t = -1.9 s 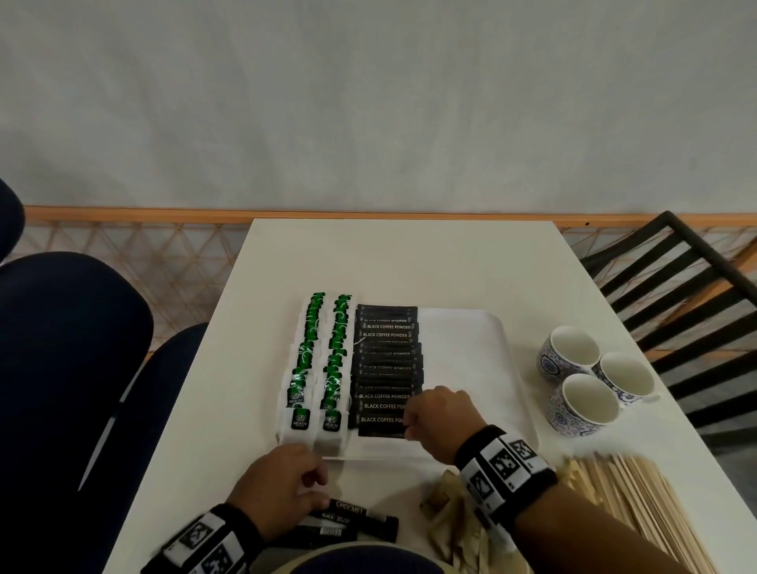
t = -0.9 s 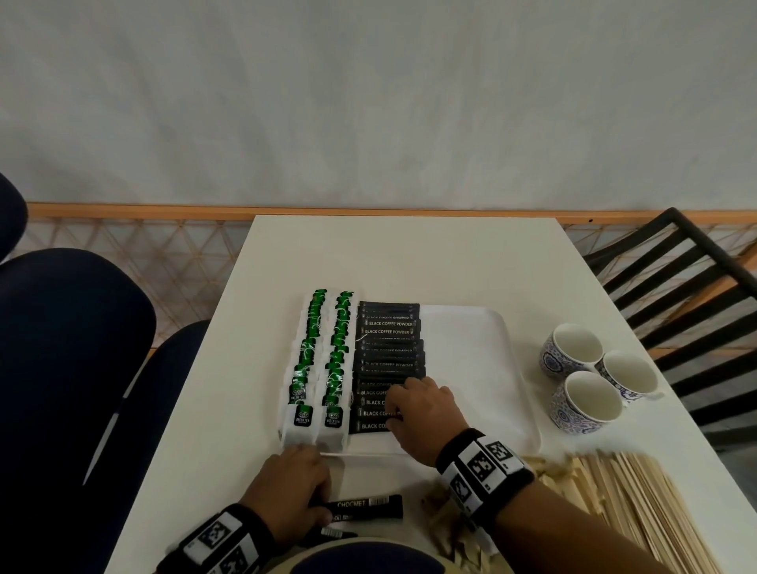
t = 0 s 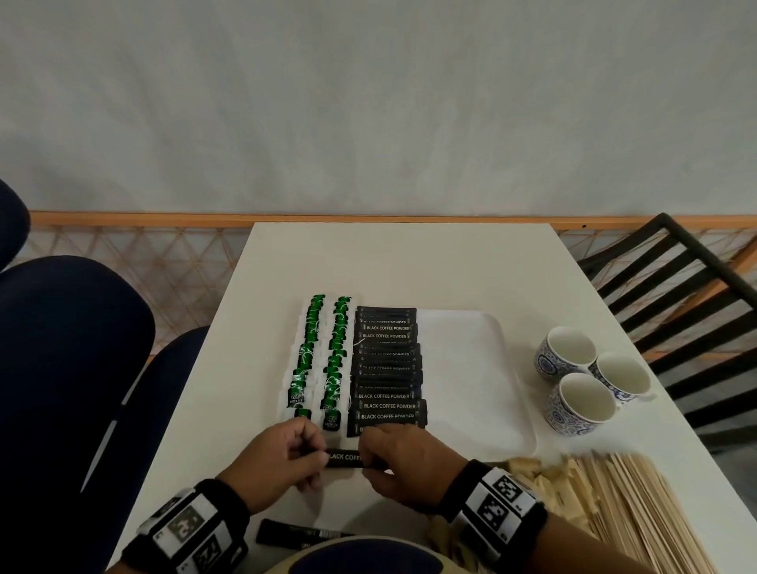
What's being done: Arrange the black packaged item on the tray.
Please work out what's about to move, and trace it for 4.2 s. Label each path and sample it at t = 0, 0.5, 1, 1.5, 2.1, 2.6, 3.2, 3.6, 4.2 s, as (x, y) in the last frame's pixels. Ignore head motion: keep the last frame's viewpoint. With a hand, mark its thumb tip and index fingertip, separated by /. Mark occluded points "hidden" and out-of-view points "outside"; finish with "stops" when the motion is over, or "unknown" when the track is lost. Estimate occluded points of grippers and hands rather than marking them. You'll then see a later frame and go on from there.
black coffee sachet: (354, 458) (380, 435) stops
black coffee sachet: (304, 536) (304, 536) (316, 528) (329, 475) (351, 483) (366, 555) (431, 549) (438, 492) (374, 464)
left hand: (322, 457)/(317, 455) (320, 463)/(317, 462) (311, 536)/(301, 524) (319, 488)/(317, 497) (338, 477)/(360, 478) outside/(329, 541) outside outside (339, 439)/(334, 456)
right hand: (365, 466)/(366, 456) (390, 432)/(390, 429) (388, 429)/(392, 425) (382, 421)/(387, 411) (366, 451)/(367, 473) (389, 548)/(387, 539) (452, 559)/(463, 562) (455, 503)/(462, 507) (391, 461)/(393, 453)

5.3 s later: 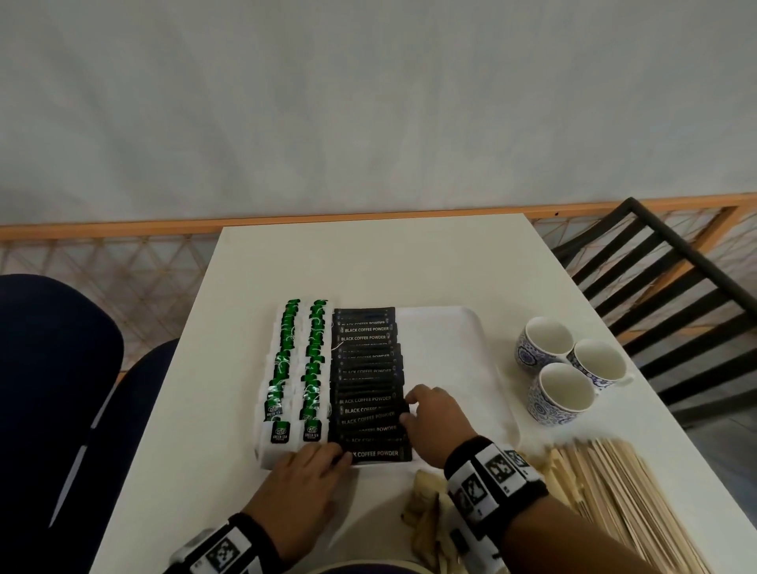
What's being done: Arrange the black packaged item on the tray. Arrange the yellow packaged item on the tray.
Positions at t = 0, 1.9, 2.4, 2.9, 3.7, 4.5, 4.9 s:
pile of yellow-brown sugar packets: (467, 521) (467, 521) (467, 521) (467, 521) (513, 535) (515, 531) (480, 527)

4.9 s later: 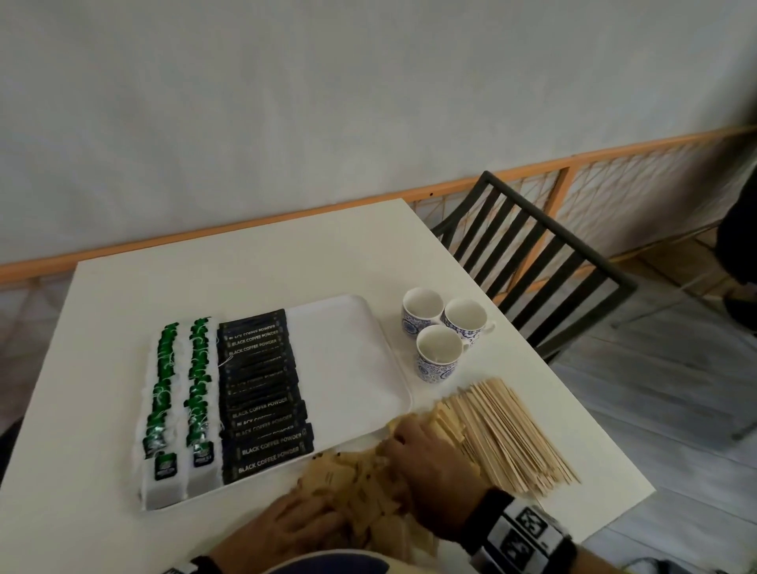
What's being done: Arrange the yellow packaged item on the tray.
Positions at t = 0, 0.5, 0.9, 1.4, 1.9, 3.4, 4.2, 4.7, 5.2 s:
yellow-brown sugar packet: hidden hidden hidden hidden (325, 463) (296, 313) stops
yellow-brown sugar packet: hidden hidden hidden hidden (306, 453) (257, 379) (257, 355) (313, 330) (303, 327)
yellow-brown sugar packet: hidden hidden (341, 460) (310, 462) (293, 447) (219, 349) (222, 342) (227, 355) (227, 360)
left hand: (321, 536)/(335, 511) (315, 533)/(341, 470) (340, 472)/(328, 459) (309, 470)/(335, 435) (322, 505)/(333, 469) (247, 353)/(249, 363) (231, 342)/(244, 341) (232, 362)/(247, 349) (233, 369)/(246, 355)
right hand: (395, 484)/(383, 460) (383, 467)/(377, 447) (382, 481)/(369, 461) (364, 496)/(369, 473) (345, 481)/(335, 465) (301, 311)/(311, 314) (253, 320)/(264, 336) (309, 318)/(319, 317) (296, 318)/(313, 310)

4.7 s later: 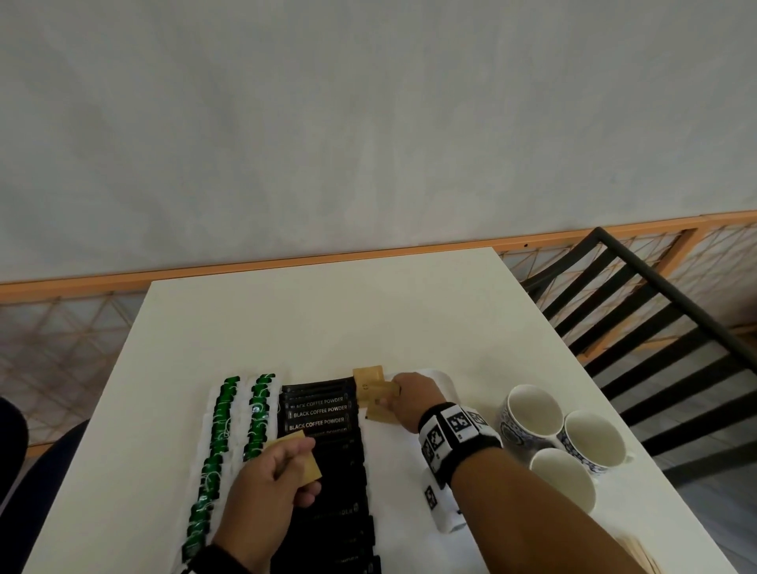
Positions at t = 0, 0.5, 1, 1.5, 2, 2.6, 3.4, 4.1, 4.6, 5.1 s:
yellow-brown sugar packet: (296, 459) (294, 465) (296, 467) (335, 432) (372, 406) stops
yellow-brown sugar packet: hidden hidden hidden hidden hidden hidden outside outside outside (371, 467)
left hand: (296, 457)/(316, 445) (297, 466)/(314, 454) (295, 473)/(318, 455) (330, 455)/(310, 421) (313, 467)/(300, 430) (313, 522)/(316, 512) outside outside (357, 558)/outside (350, 549)/(359, 568)
right hand: (384, 396)/(395, 393) (369, 394)/(390, 385) (382, 387)/(393, 369) (331, 439)/(342, 444) (372, 397)/(395, 406) (373, 405)/(390, 397) outside outside (365, 539)/outside (373, 463)/(388, 471)

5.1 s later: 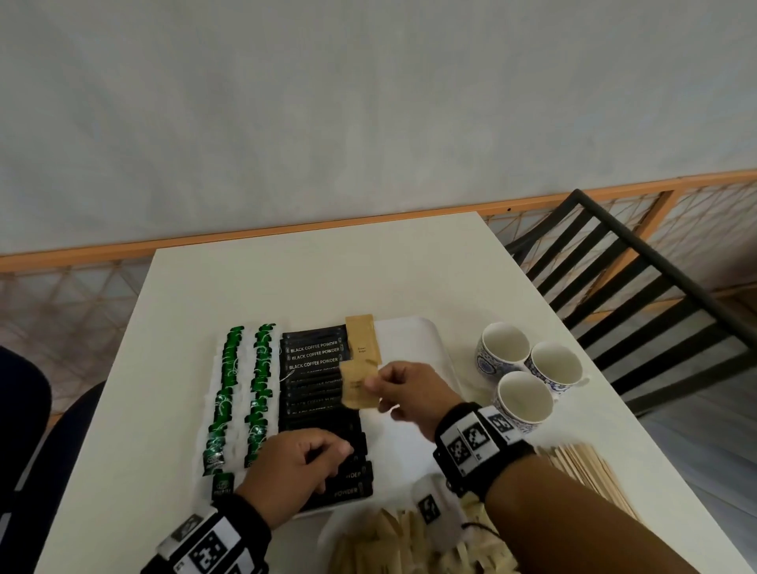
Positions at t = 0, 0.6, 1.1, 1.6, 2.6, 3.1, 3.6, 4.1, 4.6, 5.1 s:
yellow-brown sugar packet: (361, 385) (367, 361) stops
yellow-brown sugar packet: hidden hidden hidden hidden (354, 443) (380, 374) (371, 376) stops
yellow-brown sugar packet: hidden hidden hidden hidden (330, 460) (320, 426) (315, 430) (313, 430) (328, 417) (378, 392)
left hand: (344, 445)/(352, 458) (322, 465)/(330, 479) outside/(352, 529) (360, 563)/(359, 522) (334, 448)/(328, 467) (325, 429)/(318, 442) (318, 433)/(309, 453) (317, 435)/(309, 453) (316, 433)/(308, 416) (319, 417)/(320, 390)
right hand: (363, 383)/(376, 389) (371, 350)/(386, 357) (353, 390)/(367, 391) (372, 528)/(378, 513) (366, 450)/(366, 438) (380, 374)/(399, 379) (380, 369)/(394, 358) (374, 373)/(386, 354) (341, 378)/(342, 383) (372, 387)/(389, 390)

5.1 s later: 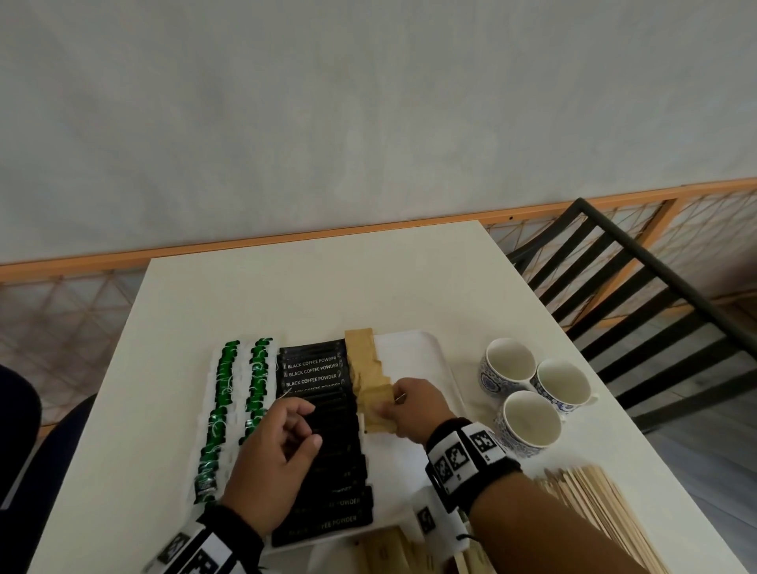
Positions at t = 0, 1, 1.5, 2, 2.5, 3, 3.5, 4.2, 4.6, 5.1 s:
yellow-brown sugar packet: hidden hidden hidden hidden hidden (365, 527) (388, 421) (376, 425) (384, 441) (384, 441)
left hand: (317, 441)/(318, 414) (323, 468)/(326, 458) (370, 565)/(371, 544) outside/(370, 546) (359, 570)/(364, 559) (361, 536)/(344, 560) (339, 485)/(350, 494) (321, 499)/(331, 512) (325, 520)/(338, 530) (328, 529)/(340, 543)
right hand: (372, 406)/(390, 409) (368, 401)/(387, 377) (395, 541)/(396, 530) (385, 558)/(401, 570) (375, 557)/(383, 537) (361, 493)/(371, 527) (386, 417)/(404, 426) (372, 417)/(398, 398) (475, 549)/(452, 527) (476, 569)/(462, 523)

